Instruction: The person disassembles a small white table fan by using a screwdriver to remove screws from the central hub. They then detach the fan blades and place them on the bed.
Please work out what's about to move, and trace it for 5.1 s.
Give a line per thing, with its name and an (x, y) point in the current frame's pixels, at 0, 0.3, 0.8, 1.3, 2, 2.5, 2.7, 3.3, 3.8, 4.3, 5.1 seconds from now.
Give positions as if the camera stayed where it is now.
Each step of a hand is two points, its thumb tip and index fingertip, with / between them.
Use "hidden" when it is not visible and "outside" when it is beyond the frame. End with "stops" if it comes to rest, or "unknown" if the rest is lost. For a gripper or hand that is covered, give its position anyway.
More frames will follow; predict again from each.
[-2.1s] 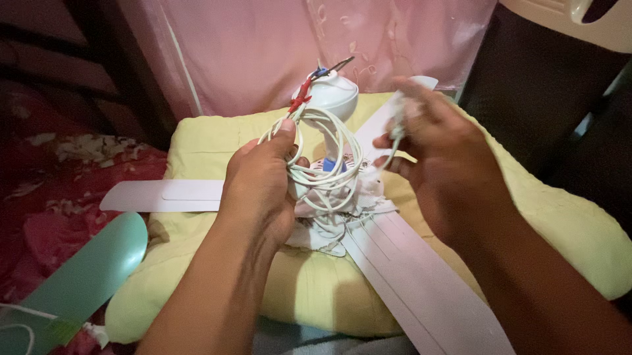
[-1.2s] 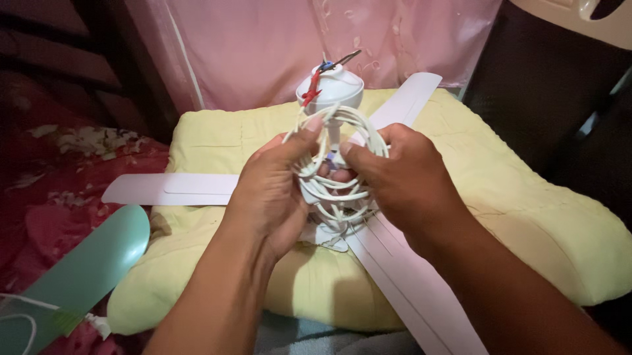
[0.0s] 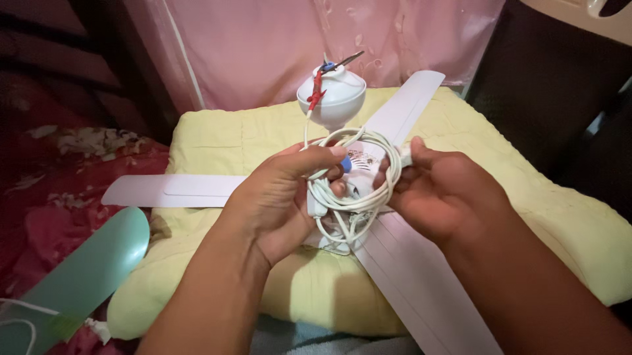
white power cord with plug: (351, 179) (357, 178) (362, 181) (346, 188) (335, 187) (347, 191) (356, 184) (359, 184) (352, 182) (292, 178) (289, 178)
white cloth rag: (331, 237) (331, 237) (331, 237) (331, 237) (331, 237) (331, 237) (331, 237) (331, 237) (331, 237) (331, 237) (292, 255)
left hand: (341, 149)/(341, 144) (334, 129)/(341, 146) (334, 131)/(340, 149) (330, 151)/(341, 158) (326, 149)/(334, 148) (342, 153)/(352, 150) (353, 153)/(366, 153) (346, 157)/(351, 161) (339, 173)/(343, 167) (291, 164)/(291, 162) (285, 144)/(281, 163)
right hand: (419, 144)/(391, 145) (443, 137)/(422, 140) (453, 129)/(446, 133) (387, 126)/(369, 106) (358, 173)/(362, 165) (359, 169)/(360, 167) (373, 158)/(379, 160) (392, 140)/(385, 150) (400, 124)/(387, 136) (385, 159)/(384, 170) (298, 297)/(290, 296)

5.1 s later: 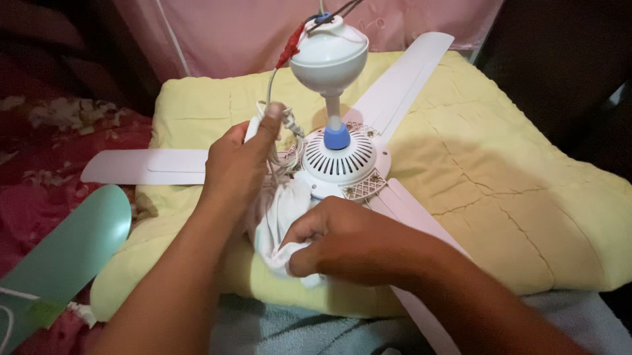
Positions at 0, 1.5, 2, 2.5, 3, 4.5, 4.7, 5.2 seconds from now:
white power cord with plug: (283, 143) (265, 142) stops
white cloth rag: (286, 227) (370, 166) (329, 195) (312, 210) (297, 220) (239, 191) (181, 179) (185, 190)
left hand: (278, 106)/(275, 130) (324, 173)/(321, 171) (335, 201)/(335, 218) (313, 170)/(336, 176) (302, 176)/(319, 186) (198, 130)/(232, 138) (116, 126)/(153, 118) (120, 155)/(150, 150)
right hand: (295, 272)/(288, 270) (430, 110)/(416, 99) (343, 203)/(348, 170) (361, 151)/(338, 165) (366, 127)/(358, 136) (355, 193)/(393, 160) (368, 179)/(384, 183) (369, 171)/(378, 171)

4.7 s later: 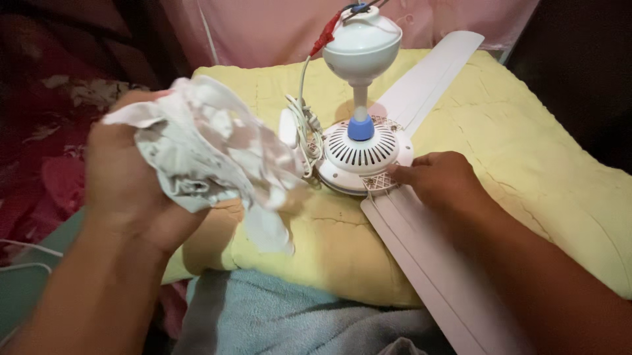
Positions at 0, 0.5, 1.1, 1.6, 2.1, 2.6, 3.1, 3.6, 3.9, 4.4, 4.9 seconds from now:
white cloth rag: (212, 158) (212, 171) stops
blue-handled screwdriver: hidden hidden hidden hidden hidden hidden outside (248, 297) (285, 226) (326, 120) (324, 41)
left hand: (158, 100)/(192, 95) (155, 132)/(182, 129) (149, 166)/(141, 176) (44, 317)/(13, 344) outside outside (36, 273)/(55, 292) (250, 100)/(260, 123) (266, 157)/(295, 166) (339, 141)/(339, 107) outside/(324, 12)
right hand: (391, 171)/(406, 177) (393, 164)/(402, 164) (355, 139)/(365, 132) (221, 183)/(234, 188) (147, 229)/(168, 227) (128, 244)/(150, 242) (113, 281)/(102, 292) (243, 194)/(239, 231) (337, 129)/(314, 149) (386, 127)/(372, 125) (423, 143)/(411, 153)

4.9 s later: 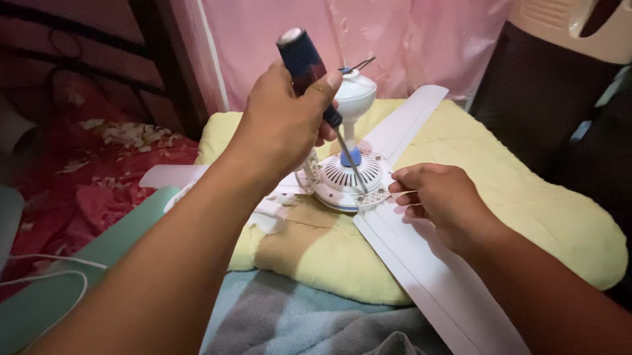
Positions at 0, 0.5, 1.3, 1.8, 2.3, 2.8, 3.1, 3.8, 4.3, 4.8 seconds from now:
blue-handled screwdriver: (324, 104) (328, 107) (335, 114) (347, 118) (348, 115) (352, 115) (356, 113) (348, 114) (340, 114) (351, 115)
left hand: (337, 74)/(324, 85) (341, 77)/(322, 87) (350, 85)/(335, 93) (364, 94)/(352, 101) (369, 90)/(346, 99) (378, 93)/(354, 91) (368, 99)/(364, 98) (366, 109)/(363, 100) (364, 110)/(354, 92) (356, 124)/(360, 119)
right hand: (403, 175)/(394, 183) (383, 204)/(378, 199) (378, 188)/(370, 184) (370, 186)/(361, 182) (391, 201)/(399, 188) (355, 168)/(357, 165) (360, 165)/(356, 163) (365, 178)/(361, 181) (361, 184)/(355, 183) (365, 179)/(354, 179)

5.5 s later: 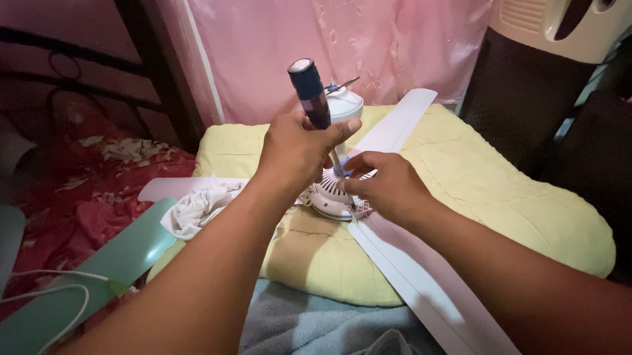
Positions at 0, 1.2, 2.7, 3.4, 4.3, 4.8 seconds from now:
blue-handled screwdriver: (324, 126) (337, 121) (328, 129) (320, 125) (332, 119) (326, 124)
left hand: (356, 125)/(335, 142) (351, 123)/(347, 121) (355, 129)/(339, 126) (351, 124)/(336, 128) (340, 128)/(341, 109) (345, 127)/(329, 123)
right hand: (344, 183)/(347, 173) (348, 180)/(344, 176) (338, 189)/(347, 182) (341, 189)/(348, 185) (345, 186)/(340, 182) (339, 187)/(343, 187)

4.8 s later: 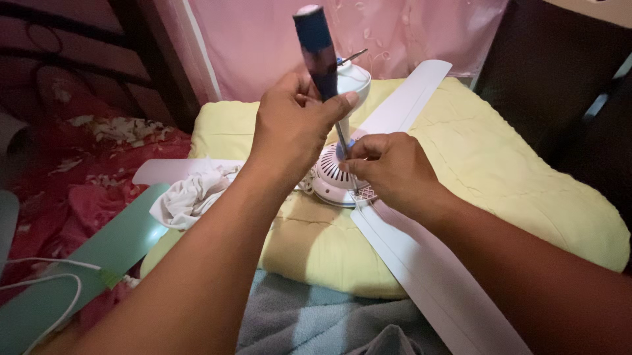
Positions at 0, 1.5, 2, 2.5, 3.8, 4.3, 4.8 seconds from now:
blue-handled screwdriver: (331, 97) (314, 98) (318, 100) (320, 96) (334, 89) (317, 102) (319, 97)
left hand: (353, 99)/(335, 94) (335, 94)/(329, 93) (343, 95)/(326, 97) (343, 90)/(321, 103) (341, 93)/(338, 80) (350, 96)/(330, 94) (345, 94)/(320, 107)
right hand: (345, 167)/(350, 166) (348, 169)/(344, 166) (349, 173)/(351, 170) (347, 178)/(353, 173) (353, 178)/(345, 177) (350, 180)/(347, 182) (346, 184)/(350, 183)

